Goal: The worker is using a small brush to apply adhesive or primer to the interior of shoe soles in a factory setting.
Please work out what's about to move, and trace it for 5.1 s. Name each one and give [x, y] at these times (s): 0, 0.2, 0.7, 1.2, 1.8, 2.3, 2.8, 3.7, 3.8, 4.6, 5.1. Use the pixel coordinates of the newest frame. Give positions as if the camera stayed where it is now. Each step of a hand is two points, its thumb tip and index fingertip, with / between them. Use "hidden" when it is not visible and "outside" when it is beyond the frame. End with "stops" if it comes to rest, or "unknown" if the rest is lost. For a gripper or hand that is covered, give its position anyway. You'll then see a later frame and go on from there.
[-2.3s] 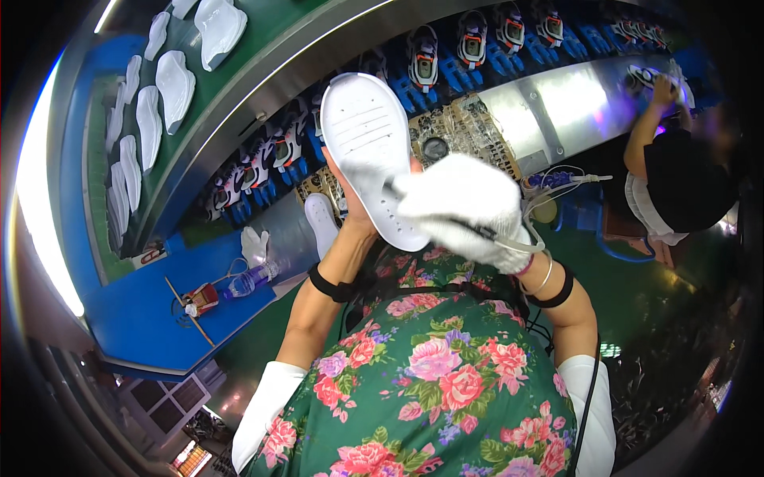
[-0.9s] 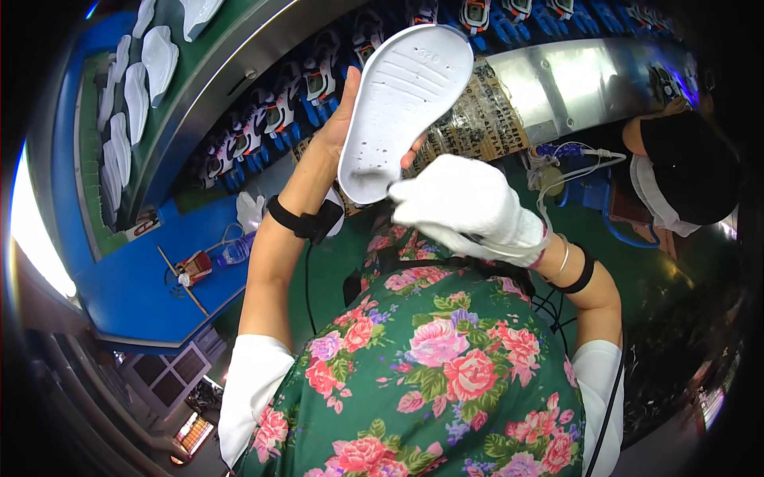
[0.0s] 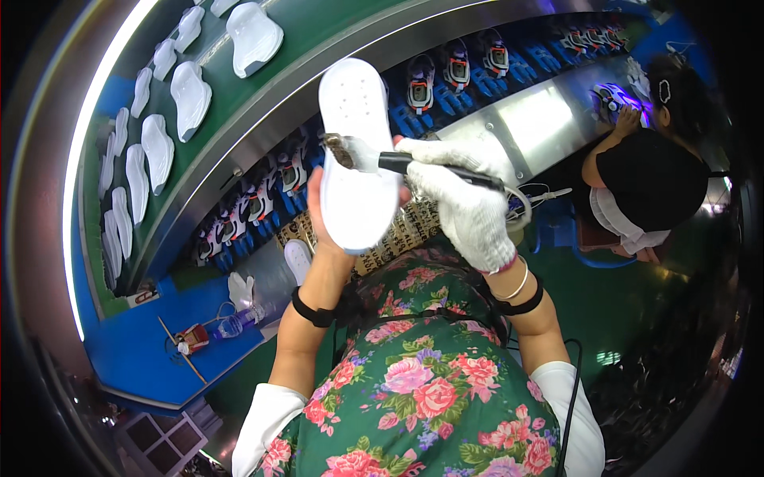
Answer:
white shoe sole: [358, 155] [382, 185] [377, 199] [364, 183] [350, 171] [363, 171] [373, 181] [389, 165] [388, 165] [388, 163] [367, 153]
black-handled glue brush: [406, 163] [407, 180] [381, 214] [398, 187] [396, 213] [390, 251] [410, 238] [414, 255] [417, 253] [405, 248] [493, 196]
left hand: [303, 167]/[367, 132] [337, 188]/[403, 171] [349, 214]/[402, 197] [323, 188]/[384, 161] [306, 176]/[375, 144] [308, 168]/[385, 143] [327, 161]/[407, 147] [358, 141]/[426, 145] [357, 141]/[425, 144] [358, 141]/[423, 142] [333, 129]/[396, 112]
right hand: [421, 173]/[417, 153] [420, 199]/[415, 177] [402, 233]/[385, 215] [410, 218]/[402, 206] [407, 245]/[399, 232] [406, 269]/[396, 262] [422, 253]/[420, 244] [431, 247]/[424, 236] [438, 246]/[430, 237] [424, 270]/[411, 258] [512, 199]/[507, 188]

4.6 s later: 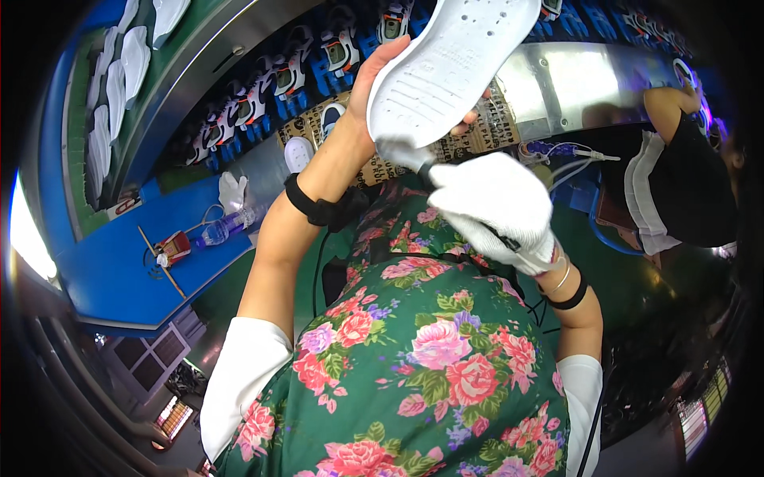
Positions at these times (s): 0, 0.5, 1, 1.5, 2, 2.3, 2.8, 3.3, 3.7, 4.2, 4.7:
white shoe sole: [444, 62] [413, 42] outside outside outside stops
white shoe sole: hidden hidden hidden hidden hidden hidden hidden hidden outside [411, 114] [399, 102]
black-handled glue brush: [434, 176] [554, 143] [555, 155] [529, 149] [514, 146] [520, 148] [529, 144] [538, 151] [550, 142] [452, 113] [381, 116]
left hand: [394, 33]/[478, 53] [365, 13]/[454, 9] outside outside outside outside outside unknown
right hand: [452, 208]/[442, 192] [575, 156]/[572, 141] [576, 171]/[579, 154] [543, 162]/[549, 147] [532, 157]/[535, 144] [537, 158]/[541, 145] [544, 157]/[549, 147] [550, 164]/[555, 152] [570, 158]/[579, 153] [460, 135]/[464, 107] [387, 179]/[358, 151]

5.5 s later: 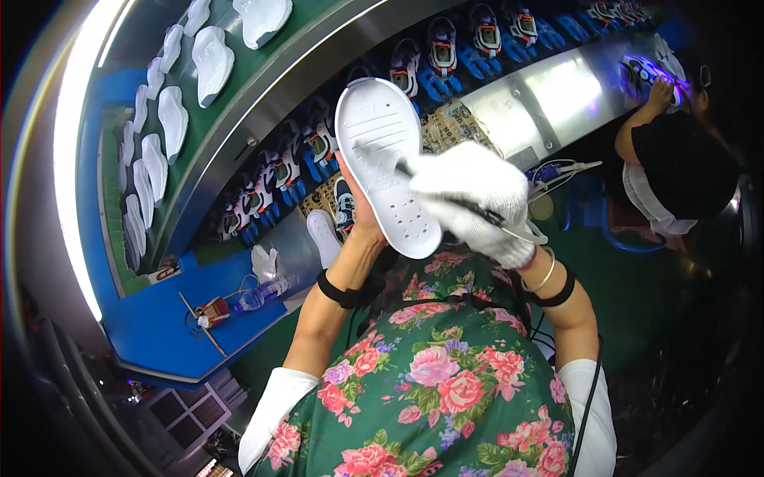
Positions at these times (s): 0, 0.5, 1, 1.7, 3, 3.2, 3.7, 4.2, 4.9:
white shoe sole: [386, 167] [365, 144] [375, 140] [399, 151] [432, 154] [433, 151] [418, 127] [410, 110] [427, 111]
black-handled glue brush: [415, 174] [393, 221] [405, 214] [451, 168] [443, 157] [463, 129] [458, 182] [462, 170] [458, 202]
left hand: [328, 152]/[411, 141] [306, 147]/[388, 137] [317, 120]/[404, 112] [376, 137]/[424, 135] [413, 161]/[455, 154] [400, 154]/[449, 141] [379, 131]/[447, 108] [369, 114]/[442, 94] [369, 107]/[451, 94]
right hand: [427, 199]/[421, 184] [412, 249]/[398, 240] [424, 244]/[414, 235] [456, 181]/[452, 165] [465, 188]/[454, 166] [477, 172]/[473, 154] [472, 193]/[470, 177] [476, 204]/[472, 188] [475, 227]/[471, 220]

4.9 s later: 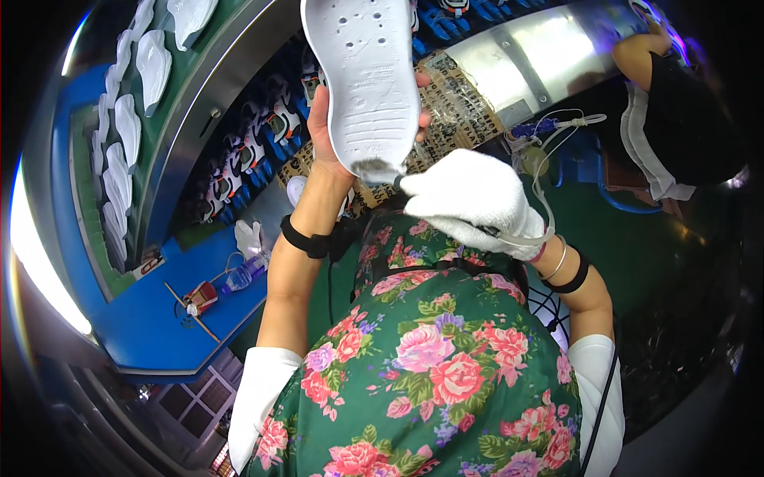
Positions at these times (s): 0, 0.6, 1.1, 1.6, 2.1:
white shoe sole: [366, 81] [412, 84] [429, 80] [424, 82] [416, 47]
black-handled glue brush: [406, 184] [427, 195] [463, 141] [445, 116] [462, 156]
left hand: [300, 87]/[400, 57] [354, 67]/[439, 66] [374, 61]/[440, 64] [378, 61]/[443, 60] [352, 38]/[438, 35]
right hand: [429, 210]/[421, 204] [444, 201]/[441, 195] [485, 146]/[480, 130] [475, 154]/[458, 138] [476, 156]/[466, 140]

